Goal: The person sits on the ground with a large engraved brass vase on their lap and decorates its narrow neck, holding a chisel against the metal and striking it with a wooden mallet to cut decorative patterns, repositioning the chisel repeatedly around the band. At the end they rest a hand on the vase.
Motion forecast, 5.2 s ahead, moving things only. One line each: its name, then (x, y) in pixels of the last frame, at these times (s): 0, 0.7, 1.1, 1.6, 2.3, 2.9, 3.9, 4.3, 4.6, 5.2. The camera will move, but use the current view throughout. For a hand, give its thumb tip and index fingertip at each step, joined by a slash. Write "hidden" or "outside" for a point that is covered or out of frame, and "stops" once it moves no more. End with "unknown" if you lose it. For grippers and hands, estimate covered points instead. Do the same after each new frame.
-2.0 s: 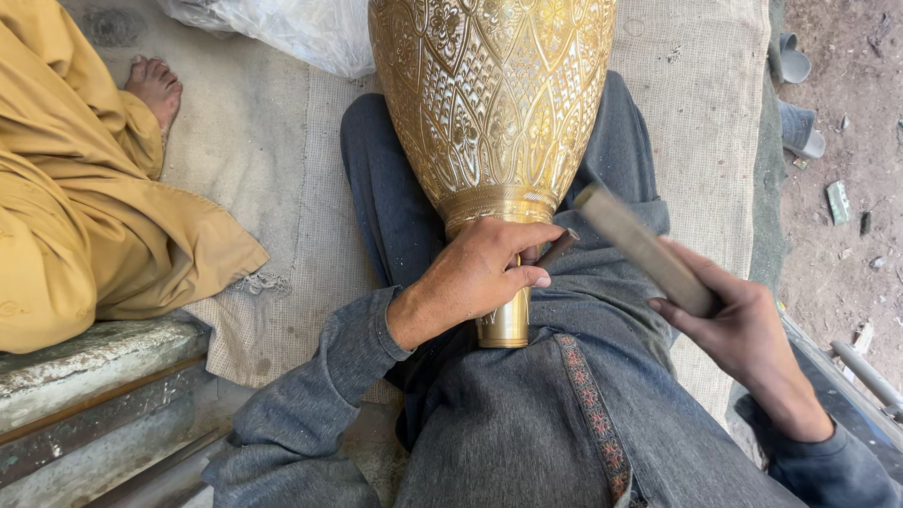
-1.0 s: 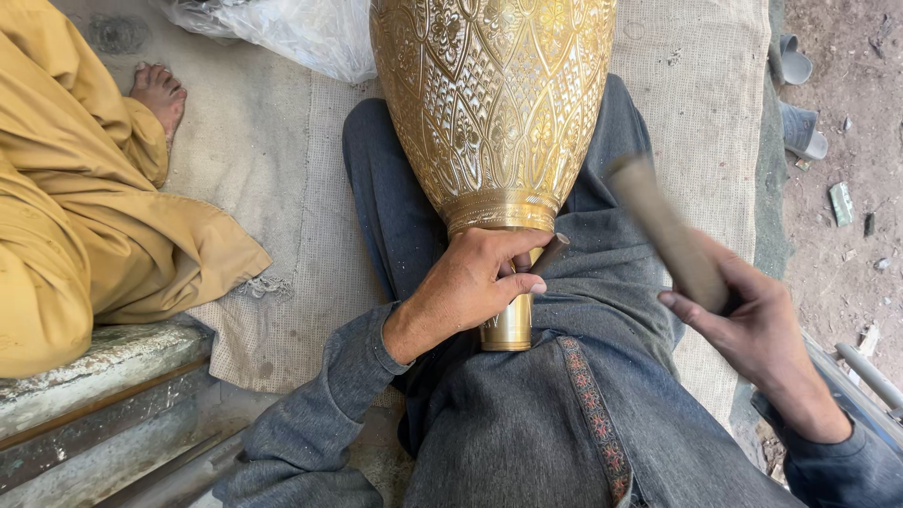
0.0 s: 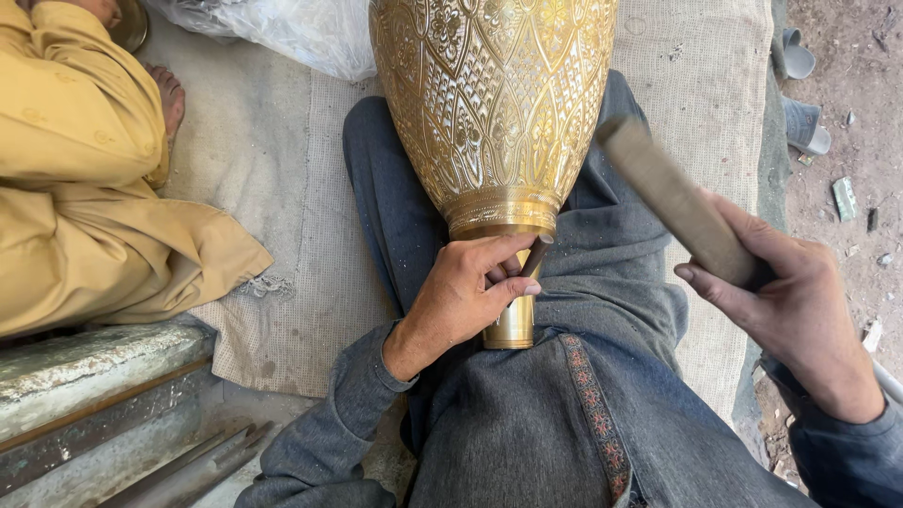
small metal chisel: (535, 258) (532, 262) (530, 266) (524, 265) (511, 274) (444, 248) (477, 249) (482, 253) stops
wooden mallet stick: (698, 222) (692, 232) (668, 263) (671, 252) (693, 209) (648, 264) (653, 217) (643, 169) (634, 177) (604, 213)
left hand: (538, 288)/(541, 236) (533, 288)/(534, 242) (533, 291)/(532, 247) (529, 294)/(528, 248) (522, 299)/(512, 251) (467, 253)/(445, 226) (495, 265)/(474, 222) (502, 266)/(483, 222) stops
right hand: (681, 298)/(684, 220) (687, 290)/(684, 219) (677, 311)/(661, 243) (691, 282)/(689, 217) (674, 262)/(669, 190) (597, 287)/(607, 254) (623, 255)/(605, 178) (630, 234)/(645, 134) (629, 248)/(636, 151) (609, 265)/(602, 174)

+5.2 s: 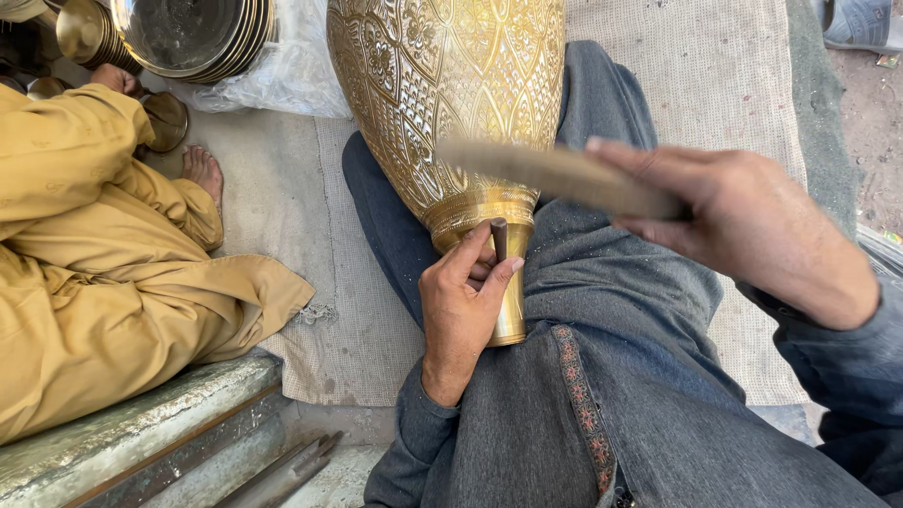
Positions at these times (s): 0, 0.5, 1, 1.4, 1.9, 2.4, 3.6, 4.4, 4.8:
engraved brass vase: (456, 114) (456, 114) (456, 114) (456, 114) (456, 114) (456, 114) (456, 114) (453, 106) (435, 101)
small metal chisel: (499, 246) (502, 245) (510, 249) (517, 252) (521, 255) (526, 259) (534, 265) (594, 315) (553, 311)
wooden mallet stick: (607, 188) (614, 191) (611, 199) (612, 183) (615, 195) (622, 209) (617, 244) (639, 161) (637, 159)
left hand: (520, 261)/(494, 221) (522, 262)/(497, 223) (528, 267)/(506, 223) (532, 271)/(512, 228) (537, 276)/(520, 229) (541, 283)/(526, 232) (539, 289)/(532, 243) (585, 315)/(584, 290) (537, 303)/(546, 280)
right hand: (624, 240)/(594, 149) (636, 240)/(603, 161) (633, 245)/(608, 169) (625, 248)/(603, 168) (626, 255)/(608, 180) (626, 265)/(613, 189) (633, 278)/(626, 210) (628, 196)/(657, 161) (626, 193)/(653, 158)

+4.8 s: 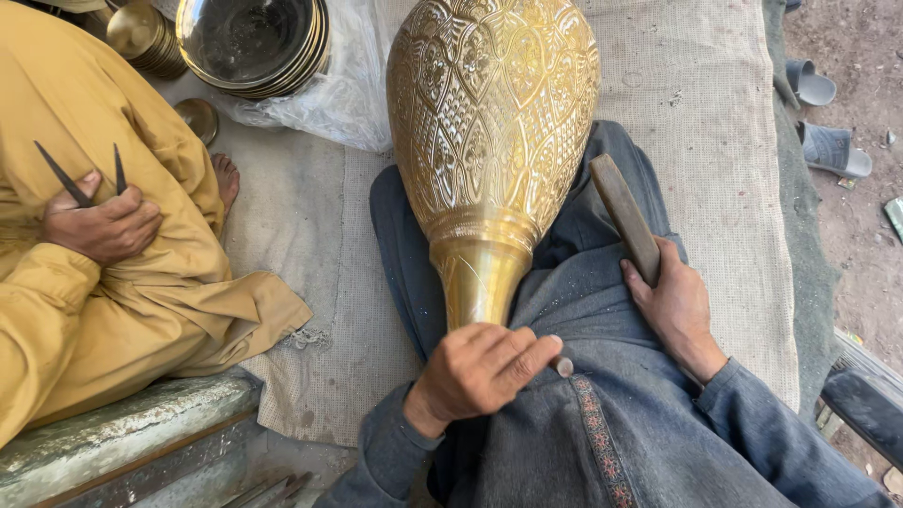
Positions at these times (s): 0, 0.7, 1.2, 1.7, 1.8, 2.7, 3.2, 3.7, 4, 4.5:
small metal chisel: (559, 364) (583, 340) (577, 336) (549, 314) (469, 275) (478, 273) (487, 268) (493, 271) stops
wooden mallet stick: (635, 233) (640, 227) (649, 228) (652, 227) (654, 227) (674, 236) (647, 215) (608, 221) (604, 211) (587, 220)
left hand: (542, 354)/(555, 333) (572, 341)/(579, 322) (596, 350)/(597, 324) (568, 321)/(564, 304) (486, 278)/(478, 268) (495, 273)/(477, 260) (502, 267)/(477, 246) (505, 266)/(486, 251) (507, 267)/(491, 254) (509, 269)/(491, 259)
right hand: (623, 262)/(649, 234) (630, 256)/(657, 233) (636, 256)/(664, 235) (639, 255)/(667, 236) (641, 255)/(668, 237) (655, 260)/(676, 222) (624, 242)/(592, 189) (561, 240)/(485, 214) (558, 235)/(489, 208) (570, 243)/(509, 216)

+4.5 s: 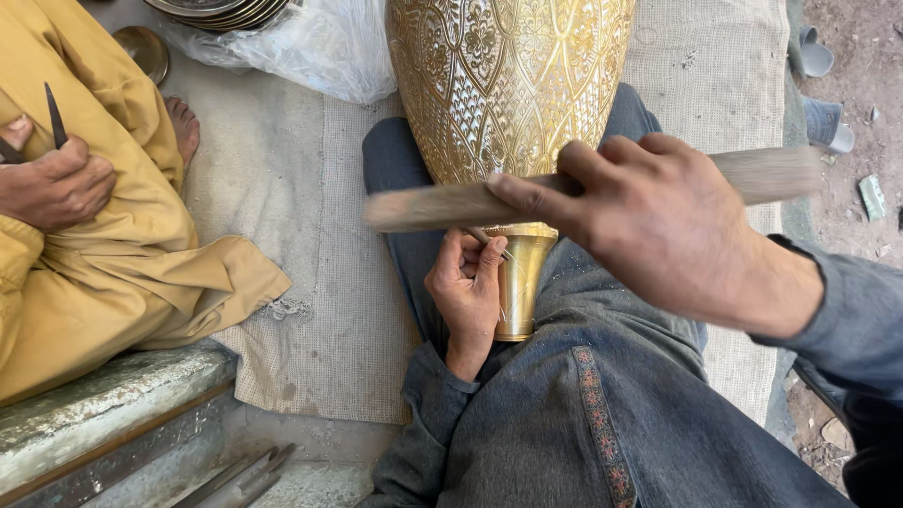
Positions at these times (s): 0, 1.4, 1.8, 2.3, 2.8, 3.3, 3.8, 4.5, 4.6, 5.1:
small metal chisel: (487, 241) (484, 248) (486, 250) (490, 252) (493, 251) (494, 252) (499, 251) (511, 252) (514, 250) (492, 217)
wooden mallet stick: (595, 192) (600, 208) (621, 227) (622, 234) (626, 235) (613, 235) (593, 230) (616, 231) (632, 251) (647, 252)
left hand: (502, 239)/(484, 227) (497, 247)/(470, 216) (501, 251)/(474, 219) (503, 255)/(481, 227) (508, 256)/(481, 226) (512, 261)/(489, 231) (517, 265)/(496, 231) (525, 265)/(512, 231) (528, 266)/(514, 228) (507, 234)/(498, 197)
right hand: (574, 215)/(512, 184) (577, 233)/(538, 195) (586, 246)/(545, 201) (584, 260)/(557, 207) (590, 263)/(567, 202) (594, 266)/(571, 204) (602, 269)/(590, 205) (617, 279)/(609, 207) (624, 285)/(613, 213) (641, 292)/(667, 218)

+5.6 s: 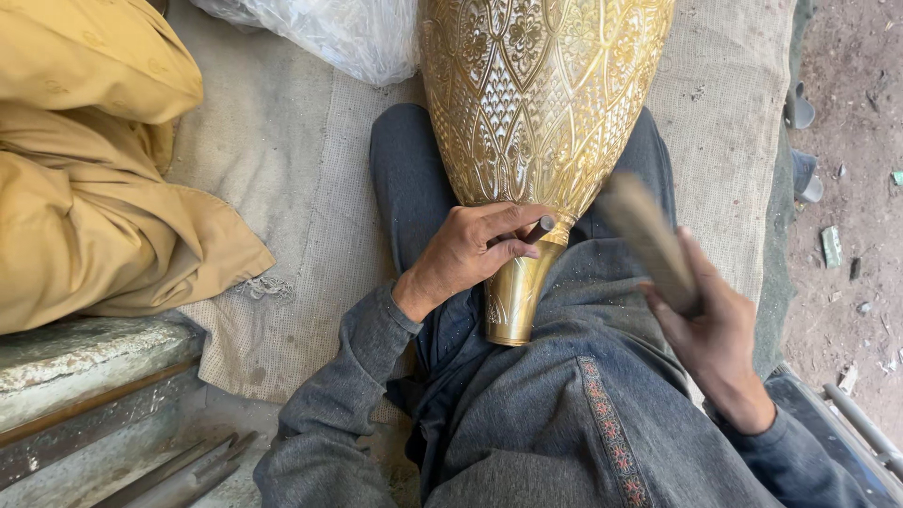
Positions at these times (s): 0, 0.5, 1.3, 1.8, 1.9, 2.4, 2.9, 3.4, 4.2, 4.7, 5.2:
small metal chisel: (531, 236) (547, 235) (535, 237) (534, 241) (530, 242) (529, 242) (523, 245) (521, 247) (513, 254) (507, 257) (499, 260)
wooden mallet stick: (666, 261) (710, 247) (679, 263) (680, 262) (698, 237) (689, 230) (675, 243) (678, 241) (692, 263) (689, 265) (683, 268)
left hand: (537, 253)/(554, 212) (546, 255)/(562, 209) (537, 257)/(553, 210) (534, 262)/(549, 214) (533, 261)/(547, 215) (533, 263)/(544, 213) (527, 268)/(537, 220) (526, 269)/(534, 222) (516, 275)/(522, 227) (511, 276)/(515, 232) (507, 277)/(507, 234)
right hand: (642, 293)/(682, 228) (669, 294)/(693, 230) (662, 293)/(675, 230) (661, 284)/(675, 217) (658, 282)/(671, 219) (655, 280)/(672, 205) (659, 283)/(672, 208) (660, 281)/(671, 208) (662, 287)/(653, 219) (652, 287)/(633, 216) (644, 295)/(618, 229)

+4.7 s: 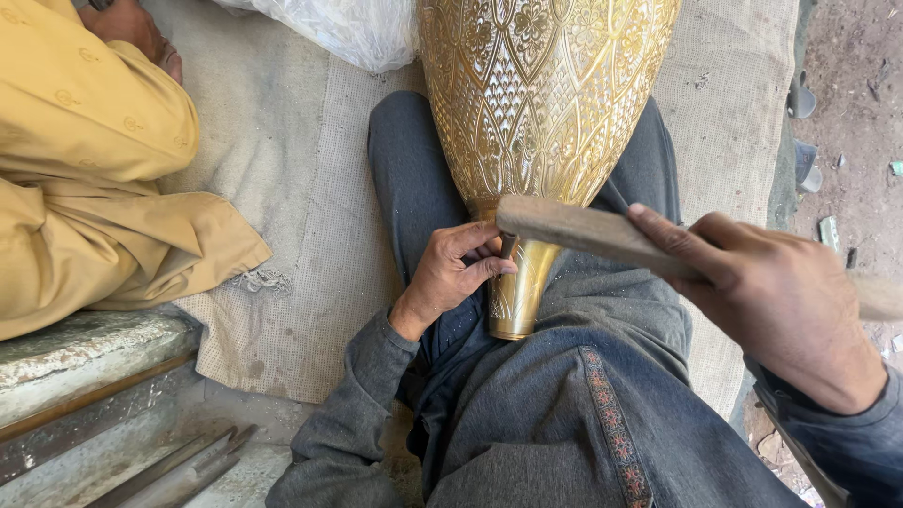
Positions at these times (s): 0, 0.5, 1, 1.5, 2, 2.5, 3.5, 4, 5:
small metal chisel: (506, 248) (498, 251) (484, 251) (398, 236) (467, 245) (469, 243) (479, 240) (476, 246) (480, 248)
wooden mallet stick: (691, 255) (685, 259) (623, 213) (663, 254) (614, 222) (585, 226) (606, 201) (566, 199) (561, 195)
left hand: (511, 267)/(515, 222) (507, 268)/(506, 225) (497, 264)/(489, 227) (417, 235)/(396, 222) (486, 249)/(460, 220) (487, 247)/(463, 216) (498, 247)/(474, 213) (494, 250)/(471, 220) (499, 258)/(472, 217)
right hand: (653, 278)/(635, 206) (645, 286)/(620, 219) (620, 272)/(602, 195) (603, 285)/(616, 256) (613, 262)/(637, 190) (586, 260)/(590, 190) (575, 226)/(531, 181) (562, 235)/(531, 184) (585, 249)/(568, 183)

